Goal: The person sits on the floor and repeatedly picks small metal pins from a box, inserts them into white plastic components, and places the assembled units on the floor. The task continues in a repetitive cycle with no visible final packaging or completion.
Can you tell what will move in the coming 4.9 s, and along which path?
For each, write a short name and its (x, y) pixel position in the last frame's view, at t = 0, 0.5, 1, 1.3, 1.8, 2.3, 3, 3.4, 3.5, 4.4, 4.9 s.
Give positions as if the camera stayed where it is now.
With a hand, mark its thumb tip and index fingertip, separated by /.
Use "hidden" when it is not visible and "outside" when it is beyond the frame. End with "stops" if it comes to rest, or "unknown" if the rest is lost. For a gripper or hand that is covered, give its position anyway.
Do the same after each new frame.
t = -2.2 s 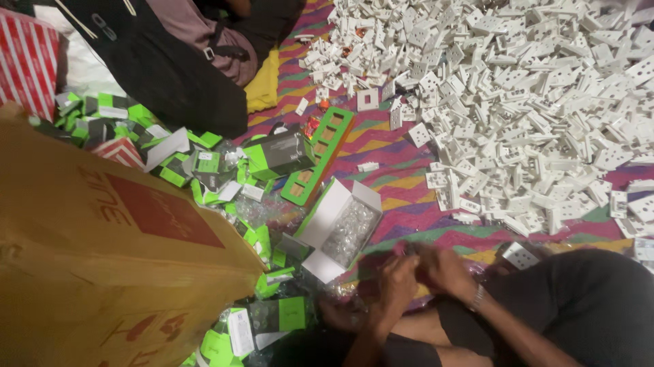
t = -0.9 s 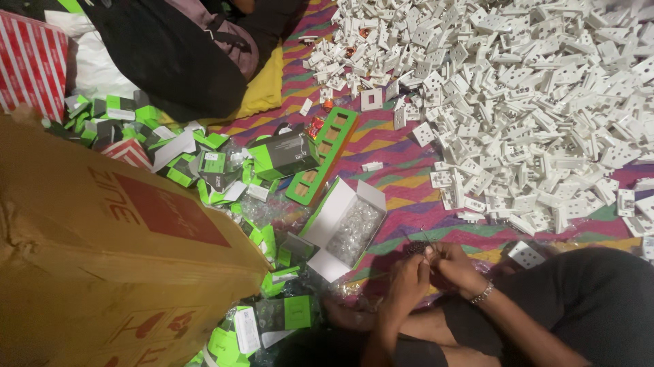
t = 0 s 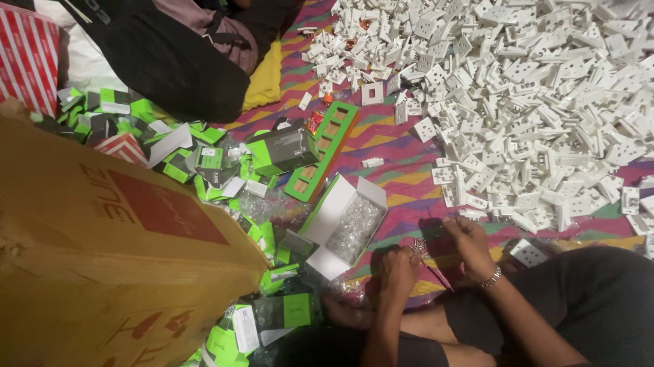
thin metal blade tool: (454, 218) (453, 218) (454, 215) (435, 230) (403, 255) (407, 252) (413, 241) (418, 237) (423, 234) (402, 247) (413, 241)
left hand: (417, 256)/(413, 259) (411, 250)/(411, 252) (413, 253)/(419, 249) (367, 273)/(361, 265) (354, 242)/(352, 236) (349, 232)/(347, 236) (409, 260)/(407, 256) (400, 246)/(399, 247) (406, 247)/(403, 244) (397, 240)/(400, 244) (416, 260)/(420, 251)
right hand: (447, 222)/(444, 228) (445, 222)/(442, 230) (443, 220)/(441, 225) (457, 218)/(451, 226) (401, 264)/(398, 258) (399, 261)/(399, 263) (408, 253)/(405, 254) (411, 250)/(409, 254) (416, 246)/(412, 250) (410, 258)/(402, 245) (418, 245)/(412, 243)

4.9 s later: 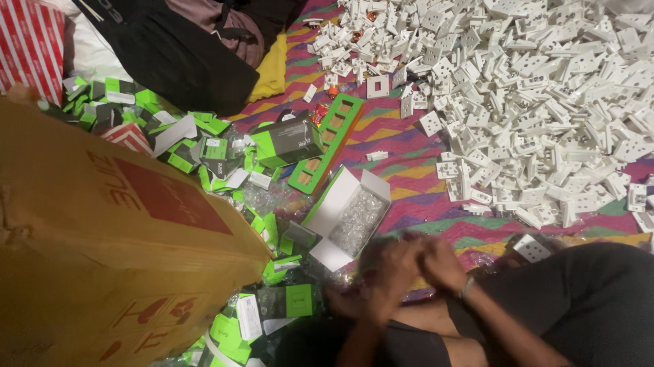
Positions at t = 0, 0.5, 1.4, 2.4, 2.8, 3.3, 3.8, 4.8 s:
thin metal blade tool: (415, 236) (425, 230) hidden hidden (414, 239) (455, 233) (438, 235) (428, 243)
small clear screw packet: (405, 242) (414, 243) (443, 274) (377, 292) hidden hidden hidden hidden
small clear screw packet: hidden hidden hidden hidden hidden (392, 233) (426, 249) (420, 243)
left hand: (417, 254)/(422, 245) (410, 238)/(407, 236) (441, 281)/(444, 278) (374, 255)/(364, 253) (356, 233)/(354, 237) (391, 234)/(387, 229) (423, 248)/(422, 244) (415, 236)/(417, 234)
right hand: (420, 240)/(414, 238) (418, 240)/(413, 242) (469, 200)/(464, 207) (405, 301)/(398, 293) (409, 246)/(406, 243) (446, 247)/(444, 236) (434, 253)/(431, 247) (435, 251)/(427, 244)

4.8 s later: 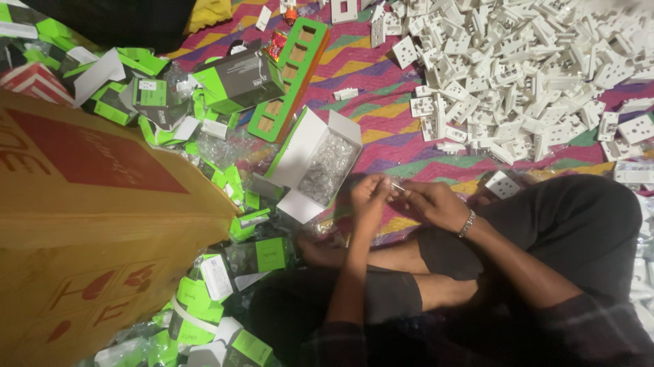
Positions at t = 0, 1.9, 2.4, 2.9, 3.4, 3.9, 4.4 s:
thin metal blade tool: (401, 188) hidden hidden hidden (385, 225) (390, 204) (387, 204)
right hand: (408, 195)/(400, 188) (418, 143)/(417, 147) (387, 165)/(385, 168) (423, 157)/(417, 160) (388, 220)/(382, 211) (392, 213)/(392, 202) (388, 213)/(381, 197)

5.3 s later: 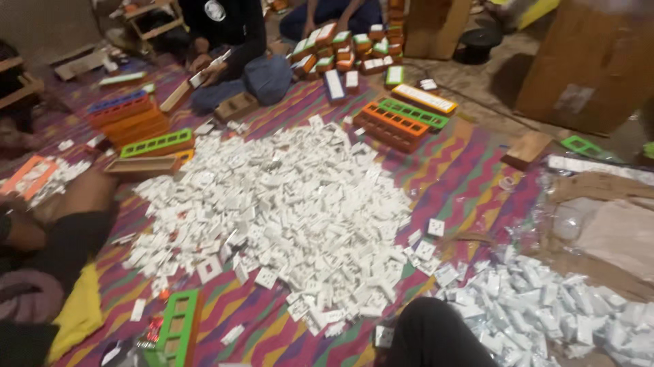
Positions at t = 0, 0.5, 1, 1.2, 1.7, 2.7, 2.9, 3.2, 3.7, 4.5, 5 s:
thin metal blade tool: hidden hidden hidden hidden outside outside outside outside outside (323, 330) outside

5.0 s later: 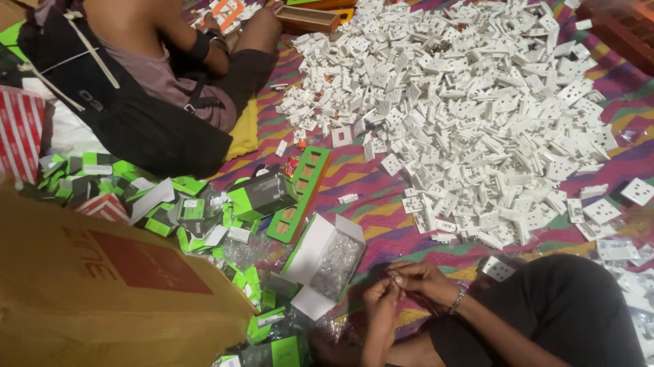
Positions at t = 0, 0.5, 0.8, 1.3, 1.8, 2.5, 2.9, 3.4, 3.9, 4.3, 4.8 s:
thin metal blade tool: (394, 269) (410, 269) (414, 262) (420, 249) (417, 250) hidden hidden hidden hidden hidden hidden
left hand: (396, 282)/(401, 280) (408, 289)/(408, 290) (404, 288)/(402, 290) (390, 277)/(392, 266) (385, 275)/(386, 265) (385, 277)/(384, 271) (385, 271)/(384, 268) (386, 274)/(387, 267) (389, 276)/(387, 275) (382, 278)/(385, 267) (387, 276)/(385, 274)
right hand: (398, 280)/(388, 275) (404, 262)/(405, 270) (421, 237)/(420, 243) (408, 246)/(413, 261) stops

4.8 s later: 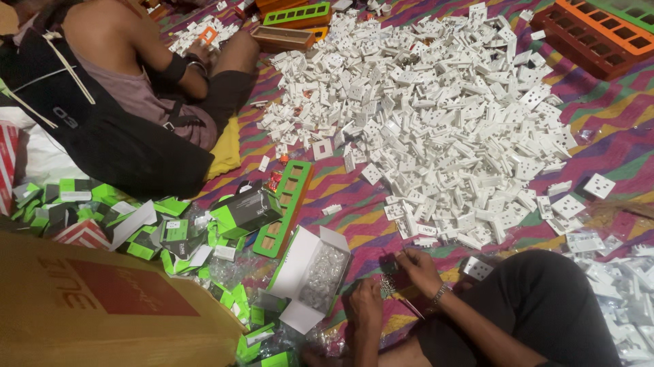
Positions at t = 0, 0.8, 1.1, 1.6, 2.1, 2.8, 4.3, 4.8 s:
open white and green cardboard box: (315, 275) (315, 275) (315, 275) (315, 275) (315, 275) (324, 256) (322, 265) (322, 265)
thin metal blade tool: hidden hidden hidden hidden hidden (417, 268) (407, 288) (411, 284)
left hand: (377, 283)/(374, 281) (377, 283)/(377, 276) (380, 284)/(378, 279) (377, 288)/(379, 271) (314, 322)/(306, 324) (330, 284)/(330, 284) (393, 288)/(393, 285) (390, 291)/(392, 289)
right hand: (396, 252)/(397, 264) (399, 252)/(400, 264) (400, 251)/(403, 264) (404, 243)/(407, 256) (399, 270)/(396, 268) (421, 281)/(415, 265) (400, 302)/(397, 298) (401, 299)/(405, 300)

